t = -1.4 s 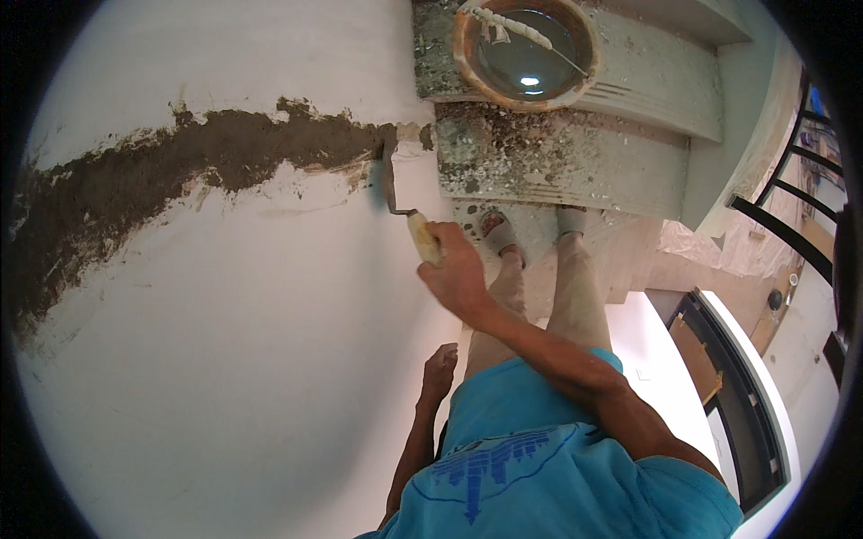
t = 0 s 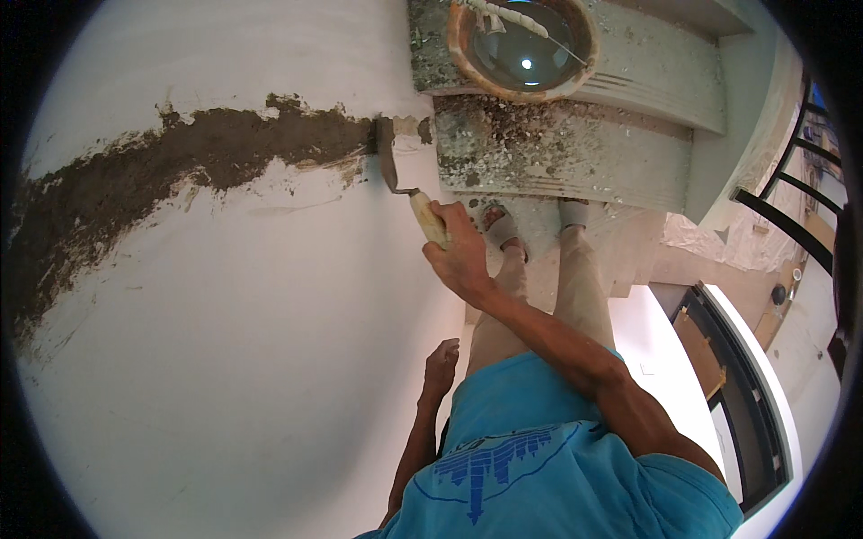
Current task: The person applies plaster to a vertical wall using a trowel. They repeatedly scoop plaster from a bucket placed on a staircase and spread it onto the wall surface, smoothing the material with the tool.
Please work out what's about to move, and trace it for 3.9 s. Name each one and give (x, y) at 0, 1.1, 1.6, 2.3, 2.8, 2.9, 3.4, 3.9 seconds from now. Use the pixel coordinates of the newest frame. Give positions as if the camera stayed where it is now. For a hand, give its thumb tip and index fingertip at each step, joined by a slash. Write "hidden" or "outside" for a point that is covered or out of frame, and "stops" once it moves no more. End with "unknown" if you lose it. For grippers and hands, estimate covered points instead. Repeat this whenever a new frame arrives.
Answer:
metal trowel with wooden handle: (396, 187) (405, 198) (413, 205) (418, 193) (407, 208) (411, 188) (395, 208) (396, 221)
right hand: (433, 245)/(435, 209) (445, 258)/(448, 215) (453, 262)/(451, 223) (450, 237)/(455, 207) (444, 253)/(449, 222) (444, 236)/(450, 205) (439, 256)/(440, 222) (441, 269)/(440, 234)

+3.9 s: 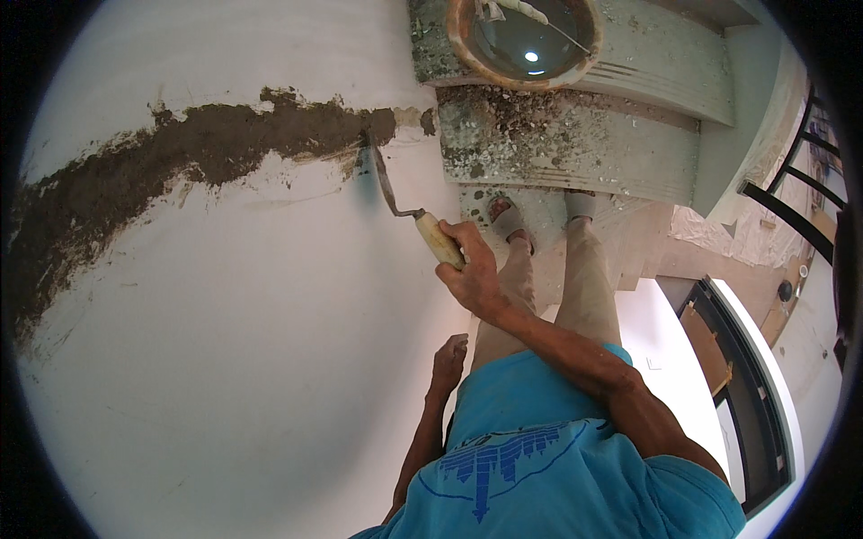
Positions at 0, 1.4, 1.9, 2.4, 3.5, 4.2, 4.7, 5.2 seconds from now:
metal trowel with wooden handle: (399, 212) (373, 196) (391, 198) (438, 184) (479, 190) hidden hidden hidden
left hand: (463, 345)/(465, 336) (469, 343)/(470, 335) (471, 345)/(472, 337) (443, 372)/(442, 355) (192, 538)/(170, 524) (131, 507)/(107, 513) (137, 513)/(111, 516) (140, 508)/(113, 514)
right hand: (445, 260)/(444, 225) (430, 258)/(425, 218) (444, 257)/(440, 216) (471, 236)/(474, 202) (550, 251)/(534, 218) unknown

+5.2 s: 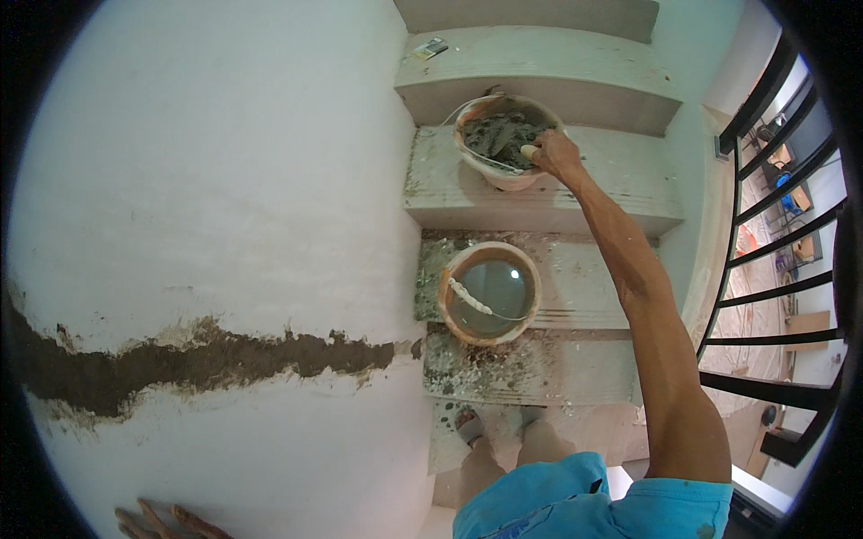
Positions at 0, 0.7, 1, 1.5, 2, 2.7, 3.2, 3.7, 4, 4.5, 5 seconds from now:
metal trowel with wooden handle: (515, 146) (525, 137) (510, 191) (474, 382) (450, 383) (450, 377) (442, 368) (422, 373) (422, 378) (415, 372) (420, 377)
left hand: (175, 504)/(138, 494) (175, 504)/(139, 497) (163, 508)/(132, 498) (412, 496)/(409, 483) (420, 516)/(419, 509) (415, 523)/(416, 519) (414, 530)/(416, 526) (414, 526)/(416, 524) (413, 523)/(418, 522) (414, 523)/(415, 522) (447, 499)/(438, 484)
right hand: (532, 155)/(539, 150) (561, 161)/(553, 151) (559, 225)/(546, 212) (508, 403)/(503, 391) (477, 408)/(477, 398) (468, 401)/(473, 390) (457, 392)/(463, 381) (431, 401)/(436, 385) (437, 403)/(442, 388) (425, 400)/(430, 384) (428, 403)/(434, 390)

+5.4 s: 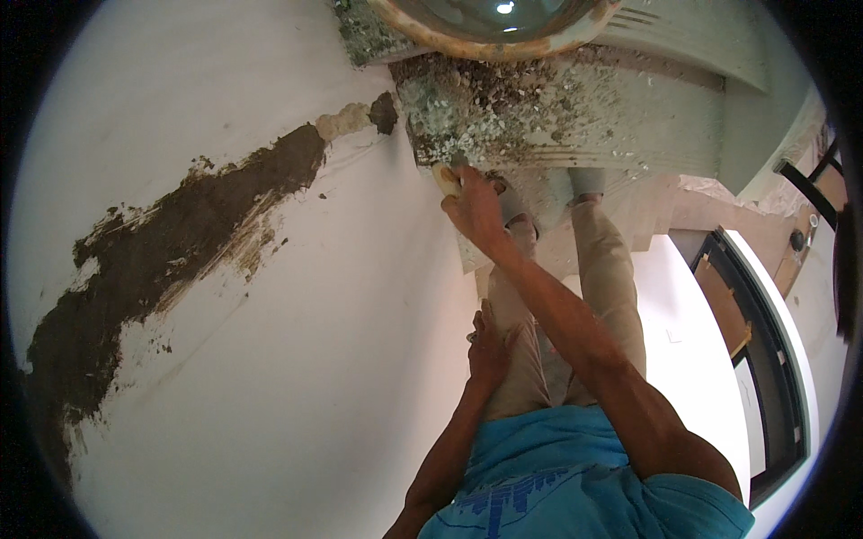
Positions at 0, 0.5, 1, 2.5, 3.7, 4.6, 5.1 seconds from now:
metal trowel with wooden handle: (425, 156) (398, 202) (674, 104) hidden hidden (462, 146) (437, 130)
left hand: (515, 329)/(482, 302) (510, 320)/(490, 306) (503, 247)/(498, 236) (517, 368)/(524, 363) (505, 362)/(509, 354) (548, 328)/(508, 300) (536, 323)/(497, 297)
right hand: (448, 199)/(455, 172) (452, 247)/(449, 213) (711, 215)/(699, 168) unknown

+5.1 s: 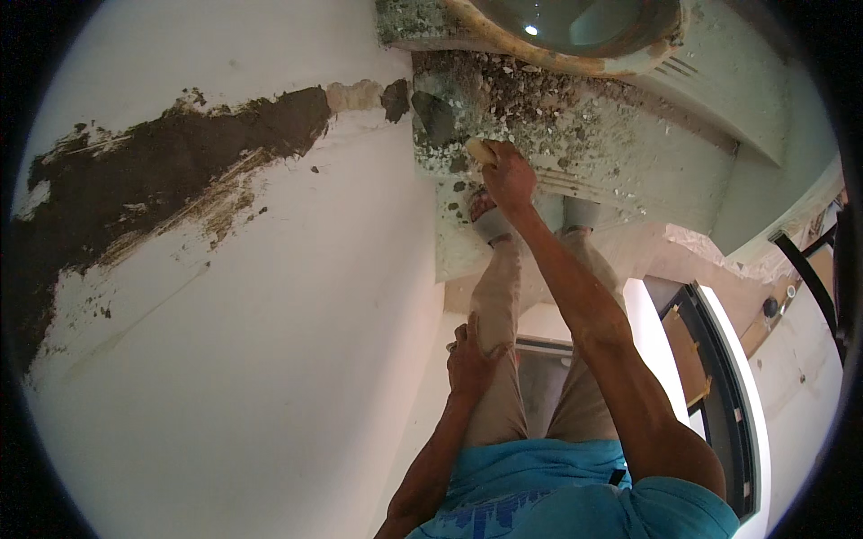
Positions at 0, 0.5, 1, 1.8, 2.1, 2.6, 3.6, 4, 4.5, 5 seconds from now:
metal trowel with wooden handle: (446, 131) (433, 135) (412, 143) (406, 137) (417, 153) (408, 145) (392, 165) (425, 156) (419, 151) (406, 162)
right hand: (491, 165)/(489, 141) (461, 174)/(462, 145) (434, 190)/(439, 160) (421, 186)/(427, 155) (448, 202)/(451, 167) (429, 188)/(431, 160) (418, 230)/(421, 190) (455, 209)/(461, 180) (443, 191)/(449, 165) (436, 213)/(443, 183)

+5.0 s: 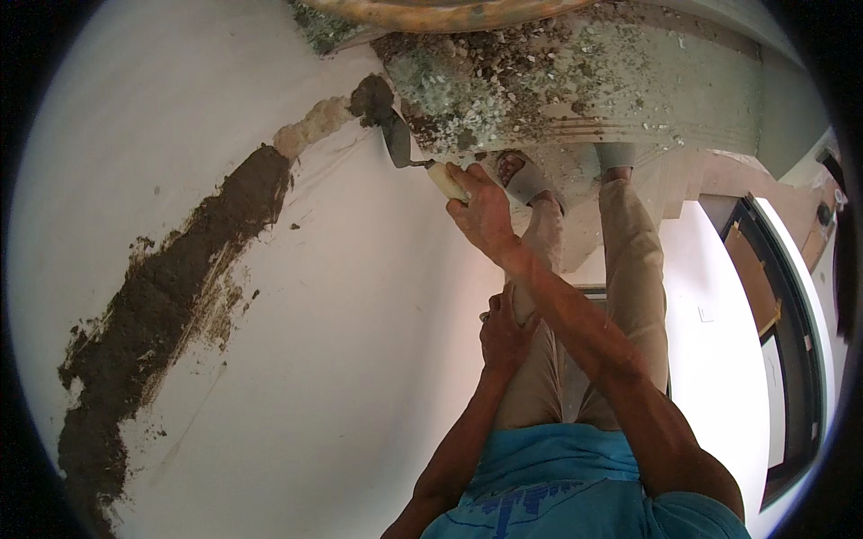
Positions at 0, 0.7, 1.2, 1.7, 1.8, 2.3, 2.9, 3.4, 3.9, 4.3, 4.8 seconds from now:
metal trowel with wooden handle: (403, 159) (415, 141) (398, 142) (385, 168) (392, 178) (384, 155) (404, 124) (397, 156) (386, 184) (383, 182) (403, 119)
right hand: (452, 202)/(450, 168) (464, 190)/(460, 157) (448, 185)/(443, 145) (432, 223)/(417, 177) (450, 222)/(436, 176) (427, 205)/(419, 162) (438, 164)/(438, 131) (446, 203)/(438, 160) (445, 229)/(432, 180) (435, 231)/(423, 183) (452, 151)/(440, 114)

